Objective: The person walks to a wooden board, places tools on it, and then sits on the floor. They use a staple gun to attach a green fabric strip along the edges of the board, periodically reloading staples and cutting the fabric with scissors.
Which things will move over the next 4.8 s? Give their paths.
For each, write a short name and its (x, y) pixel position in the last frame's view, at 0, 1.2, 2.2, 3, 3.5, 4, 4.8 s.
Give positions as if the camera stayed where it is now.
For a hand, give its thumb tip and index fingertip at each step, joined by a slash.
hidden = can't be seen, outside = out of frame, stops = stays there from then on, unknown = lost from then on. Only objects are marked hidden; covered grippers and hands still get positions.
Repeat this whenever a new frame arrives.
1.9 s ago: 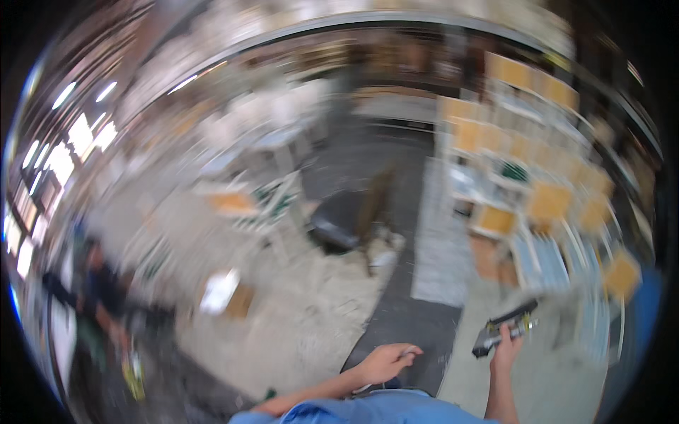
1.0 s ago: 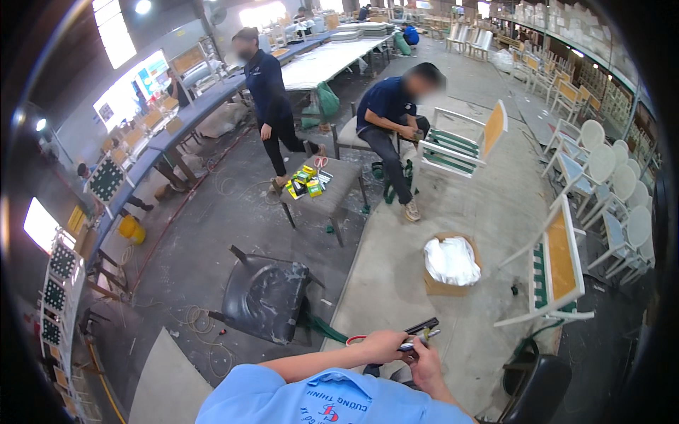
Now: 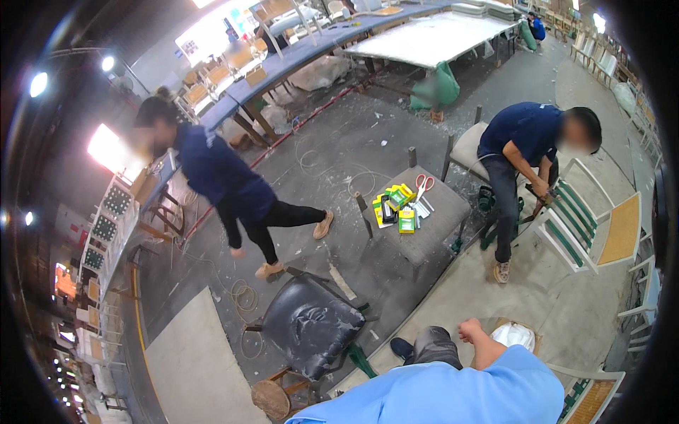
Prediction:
pneumatic staple gun: hidden (352, 345) (379, 384) outside outside outside outside
yellow and green staple box: (406, 220) (403, 210) (404, 235) (327, 393) outside outside outside
left hand: (347, 394)/(340, 394) (364, 347)/(359, 351) (394, 384)/(386, 388) outside outside outside outside
right hand: (455, 324)/(456, 326) (403, 235)/(422, 226) (417, 256)/(422, 237) (352, 374)/(339, 358) outside outside (367, 367)/(376, 361)

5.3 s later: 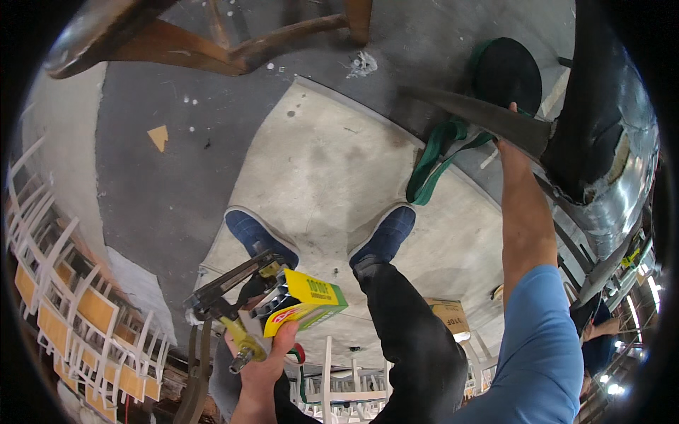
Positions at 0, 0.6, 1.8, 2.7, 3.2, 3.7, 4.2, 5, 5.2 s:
pneumatic staple gun: (233, 313) (222, 300) (193, 288) (236, 324) outside hidden hidden hidden hidden
red-handled scissors: (295, 353) (283, 343) (256, 341) (275, 381) (125, 388) hidden hidden hidden hidden
yellow and green staple box: (304, 302) (294, 296) (265, 292) (300, 328) outside hidden hidden hidden hidden
roll of green fabric strip: (506, 76) (507, 69) (451, 114) (462, 311) hidden hidden hidden hidden hidden
left hand: (291, 322)/(268, 302) (282, 315)/(250, 288) (236, 305)/(221, 292) (288, 353)/(257, 327) unknown
right hand: (518, 97)/(502, 104) (524, 83)/(515, 91) (485, 119)/(503, 116) (460, 339)/(485, 325) outside/(457, 411) unknown

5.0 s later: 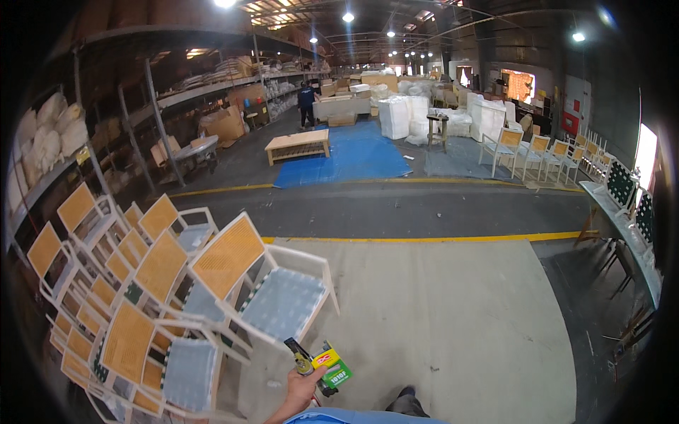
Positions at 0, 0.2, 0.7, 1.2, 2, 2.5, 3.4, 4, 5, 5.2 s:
pneumatic staple gun: (301, 359) (326, 312) (329, 236) (321, 184) (279, 166) (263, 153) (237, 144) (228, 140) (242, 127) (245, 125)
red-handled scissors: (316, 401) (321, 350) (331, 250) (336, 195) (292, 171) (273, 156) (245, 147) (234, 143) (241, 130) (243, 127)
yellow and green staple box: (331, 368) (353, 317) (349, 234) (336, 181) (289, 162) (270, 150) (244, 142) (234, 139) (245, 128) (248, 125)
roll of green fabric strip: hidden hidden (483, 291) (430, 240) (374, 190) (344, 179) (298, 169) (278, 158) (263, 153) (261, 153)
left hand: (325, 369)/(321, 366) (346, 317)/(342, 321) (344, 236)/(341, 237) (333, 184)/(330, 186) (286, 165)/(284, 167) (268, 152)/(267, 154) (241, 144)/(240, 145) (233, 140)/(232, 142) (244, 128)/(244, 129) (247, 125)/(247, 126)
right hand: outside (462, 392)/(471, 394) (476, 282)/(484, 285) (428, 240)/(440, 243) (366, 173)/(377, 173) (336, 165)/(344, 165) (289, 157)/(295, 157) (271, 146)/(277, 146) (258, 142)/(263, 143) (256, 142)/(260, 143)

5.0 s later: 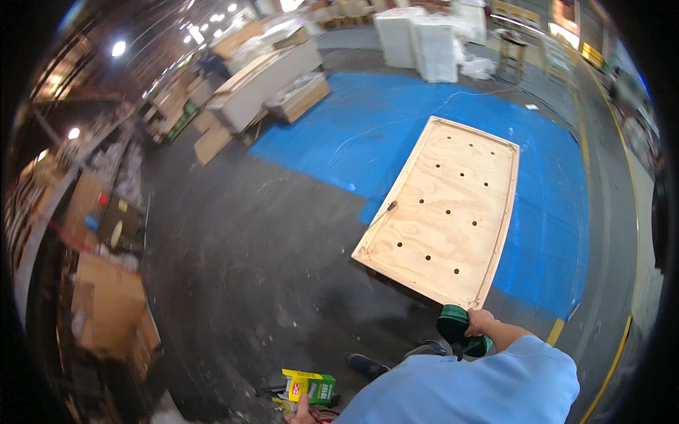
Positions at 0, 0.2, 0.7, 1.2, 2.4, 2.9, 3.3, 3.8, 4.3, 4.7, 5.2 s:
pneumatic staple gun: (280, 400) (244, 364) (224, 271) (231, 233) (300, 212) (299, 217) (291, 229) (319, 228) (343, 225) (359, 234) (379, 300)
red-handled scissors: (323, 414) (275, 385) (239, 299) (233, 257) (274, 224) (278, 225) (271, 236) (299, 236) (319, 237) (327, 241) (369, 257)
yellow and green staple box: (310, 387) (269, 355) (248, 275) (252, 239) (309, 228) (384, 277) (403, 258) (409, 251) stops
roll of green fabric strip: (458, 328) (427, 336) (397, 352) (371, 330) (368, 311) stops
left hand: (302, 392)/(297, 388) (263, 357)/(259, 352) (239, 278)/(236, 277) (244, 242)/(242, 239) (301, 228)/(308, 222) (304, 229)/(305, 226) (296, 240)/(296, 237) (322, 239)/(322, 237) (351, 234)/(346, 238) (363, 241)/(358, 245) (382, 244)/(379, 247)
right hand: (462, 338)/(470, 318) (429, 346)/(445, 329) (386, 348)/(406, 340) (360, 324)/(377, 316) (310, 234)/(315, 232) (382, 278)/(390, 277) (403, 260)/(410, 262) (394, 256)/(399, 259) (334, 237)/(350, 229) (347, 245)/(358, 241) (372, 296)/(379, 302)

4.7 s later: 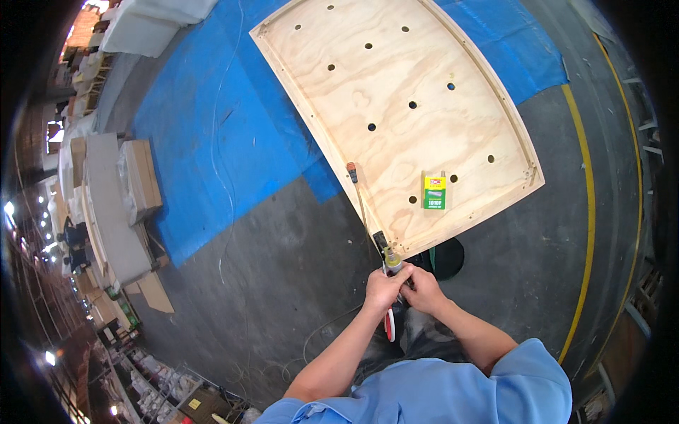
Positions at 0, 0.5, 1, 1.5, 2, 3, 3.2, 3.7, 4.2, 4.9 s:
pneumatic staple gun: (389, 258) (474, 276) (483, 331) (477, 324) (472, 343) (370, 381) (342, 408) outside outside (356, 416)
red-handled scissors: (389, 322) (410, 245) (405, 222) stops
air hose with orange connector: (352, 173) (352, 173) (353, 174) (343, 246) (323, 387) outside outside outside outside outside
left hand: (409, 266)/(405, 270) (398, 212)/(397, 216) (363, 187)/(348, 189) (341, 255)/(336, 242) (326, 383)/(325, 377) outside outside outside outside outside/(332, 417)
right hand: (397, 285)/(398, 264) (466, 283)/(474, 276) (476, 337)/(485, 330) (473, 330)/(483, 321) (467, 349)/(477, 338) (374, 390)/(377, 377) (355, 411)/(348, 408) outside outside (349, 422)/(347, 416)

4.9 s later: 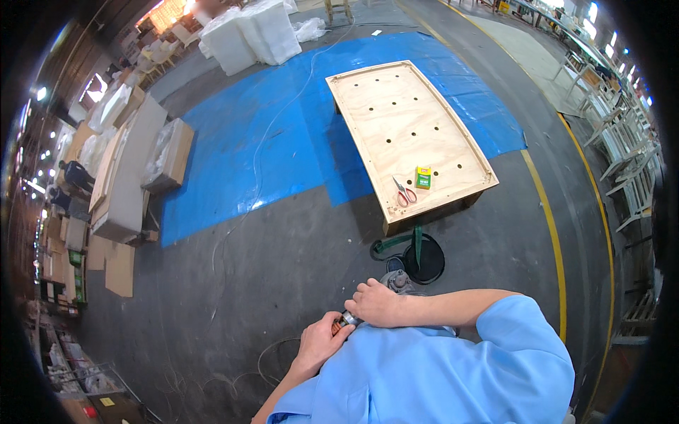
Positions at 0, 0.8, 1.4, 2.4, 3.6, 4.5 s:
pneumatic staple gun: (371, 300) (377, 273) (464, 257) (466, 267) (509, 199) (504, 255)
roll of green fabric strip: (422, 260) (422, 260) (422, 260) (420, 261) (489, 189) (455, 270)
air hose with orange connector: (337, 325) (355, 305) (455, 272) (457, 283) hidden hidden
left hand: (353, 328)/(338, 315) (374, 304)/(365, 294) (450, 265)/(443, 260) (422, 243)/(418, 242) (348, 66)/(300, 26) (367, 293)/(357, 276)
right hand: (361, 313)/(359, 307) (379, 288)/(380, 291) (462, 245)/(461, 250) (466, 264)/(464, 269) (503, 203)/(506, 191) (496, 262)/(502, 255)

